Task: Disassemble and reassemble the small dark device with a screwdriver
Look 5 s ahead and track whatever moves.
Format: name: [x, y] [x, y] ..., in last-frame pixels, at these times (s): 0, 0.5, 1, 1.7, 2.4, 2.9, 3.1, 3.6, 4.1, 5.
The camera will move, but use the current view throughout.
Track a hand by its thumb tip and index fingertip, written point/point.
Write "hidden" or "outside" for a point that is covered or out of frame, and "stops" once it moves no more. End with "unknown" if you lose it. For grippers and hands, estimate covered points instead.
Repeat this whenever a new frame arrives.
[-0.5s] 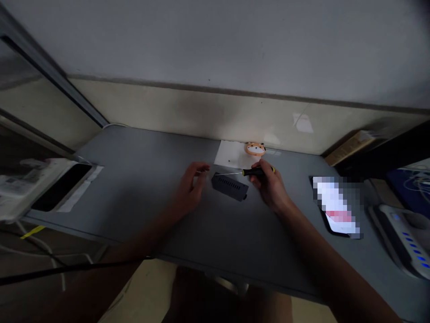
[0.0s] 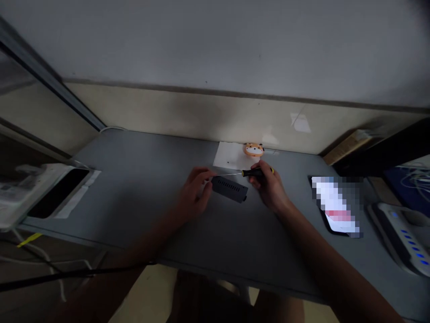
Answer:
black and yellow screwdriver: [247, 173] [255, 167] [253, 165] [266, 171] [267, 170] [268, 172] [270, 170] [272, 168] [273, 168] [277, 169]
left hand: [208, 182]/[217, 176] [208, 184]/[220, 177] [208, 184]/[217, 179] [203, 180]/[211, 174] [227, 184]/[236, 178] [227, 184]/[236, 178] [226, 185]/[237, 180] [226, 180]/[237, 173] [217, 173]/[221, 175] [221, 179]/[222, 174]
right hand: [259, 158]/[252, 169] [267, 153]/[260, 165] [260, 156]/[257, 165] [278, 153]/[275, 167] [278, 154]/[276, 166] [278, 155]/[278, 166] [282, 155]/[281, 165] [287, 154]/[286, 164] [286, 157]/[285, 164] [292, 154]/[288, 164]

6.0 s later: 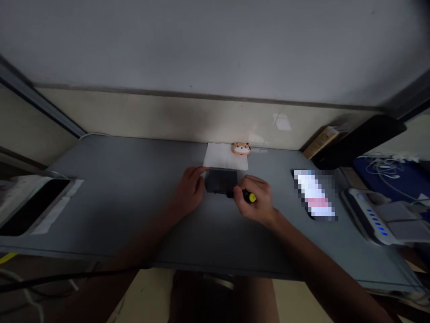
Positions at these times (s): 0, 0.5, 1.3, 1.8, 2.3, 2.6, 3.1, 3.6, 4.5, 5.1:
black and yellow screwdriver: [233, 194] [234, 192] [232, 193] [233, 191] [230, 193] [231, 193] [240, 184] [254, 172] [261, 169] [242, 175]
dark device casing: [221, 181] [221, 181] [221, 182] [222, 181] [221, 180] [222, 181] [222, 181] [222, 181] [223, 181] [207, 186]
left hand: [200, 177]/[210, 169] [195, 183]/[206, 182] [199, 189]/[210, 189] [201, 190]/[211, 189] [202, 194]/[215, 186] [203, 196]/[216, 189] [212, 193]/[213, 192] [205, 181]/[206, 184] [217, 179]/[218, 169] [206, 175]/[209, 169]
right hand: [232, 186]/[238, 201] [233, 182]/[238, 197] [233, 182]/[236, 196] [234, 181]/[236, 193] [232, 184]/[235, 196] [233, 182]/[235, 195] [247, 165]/[245, 181] [264, 153]/[259, 167] [273, 152]/[268, 164] [245, 161]/[245, 174]

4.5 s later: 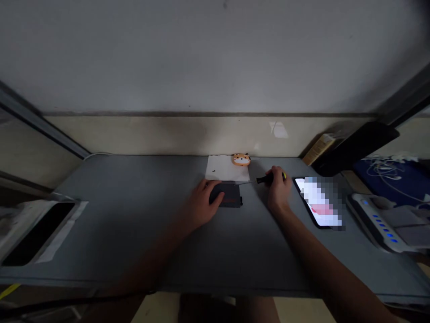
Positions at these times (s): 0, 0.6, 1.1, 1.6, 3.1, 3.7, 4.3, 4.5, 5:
black and yellow screwdriver: [263, 180] [244, 189] [247, 197] [253, 191] [259, 184] [259, 183] [264, 182] [265, 186] [253, 204]
dark device casing: [226, 195] [210, 200] [210, 200] [208, 202] [210, 202] [210, 202] [211, 202] [218, 206] [219, 204]
left hand: [219, 192]/[220, 182] [208, 190]/[211, 182] [208, 191]/[210, 185] [216, 203]/[217, 196] [203, 189]/[205, 187] [208, 182]/[206, 185] [210, 198]/[211, 185] [217, 209]/[213, 189] [214, 220]/[213, 194]
right hand: [273, 163]/[268, 176] [246, 175]/[247, 187] [248, 176]/[250, 191] [259, 171]/[258, 183] [267, 167]/[266, 175] [267, 167]/[266, 176] [272, 166]/[271, 174] [272, 168]/[272, 180] [250, 184]/[256, 203]

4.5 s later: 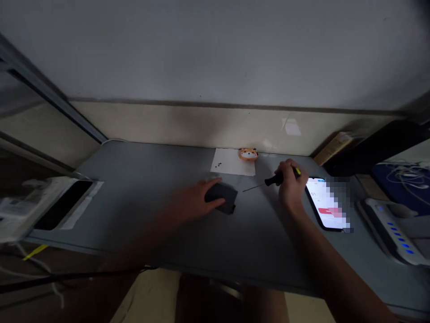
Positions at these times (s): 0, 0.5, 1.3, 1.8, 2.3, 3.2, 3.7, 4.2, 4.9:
black and yellow screwdriver: [271, 180] [258, 197] [227, 204] [245, 202] [255, 201] [263, 201] [246, 199] [236, 188] [214, 179]
dark device casing: [222, 197] [224, 196] [226, 199] [241, 202] [247, 201] [249, 201] [246, 200] [245, 198] [249, 199]
green circuit board assembly: hidden hidden [206, 197] [213, 199] [215, 200] [217, 201] [217, 198] stops
left hand: [221, 199]/[219, 180] [217, 209]/[219, 185] [214, 209]/[213, 181] [208, 206]/[213, 185] [208, 207]/[213, 187] [218, 208]/[222, 191] [219, 209]/[222, 184] [204, 189]/[206, 186] [206, 183]/[208, 188]
right hand: [280, 162]/[279, 175] [256, 177]/[261, 196] [227, 195]/[232, 206] [247, 185]/[247, 199] [258, 183]/[256, 198] [265, 184]/[262, 199] [252, 185]/[249, 198] [235, 174]/[238, 188] [217, 164]/[223, 175]

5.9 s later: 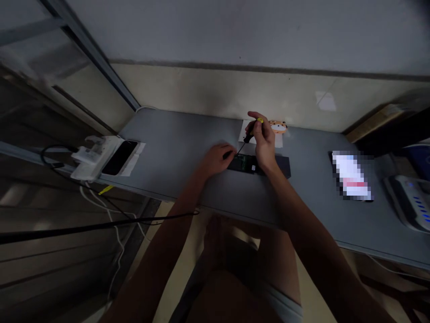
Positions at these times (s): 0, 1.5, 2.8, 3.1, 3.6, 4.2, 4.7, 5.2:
right hand: [258, 120]/[247, 116] [268, 115]/[256, 124] [266, 114]/[259, 126] [275, 108]/[256, 124] [270, 109]/[256, 123] [266, 111]/[255, 123] [263, 113]/[256, 123] [262, 117]/[255, 125]

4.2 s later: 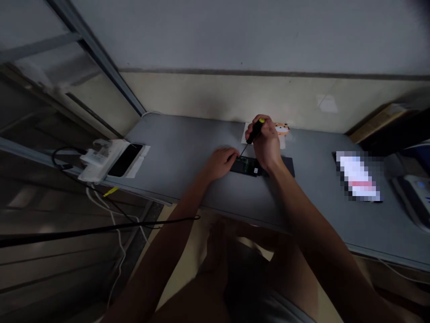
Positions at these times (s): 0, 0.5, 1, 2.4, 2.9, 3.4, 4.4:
right hand: [268, 111]/[257, 124] [266, 112]/[258, 124] [265, 116]/[257, 125] [262, 113]/[251, 126] [271, 112]/[249, 120] [266, 115]/[250, 126] [259, 113]/[246, 125]

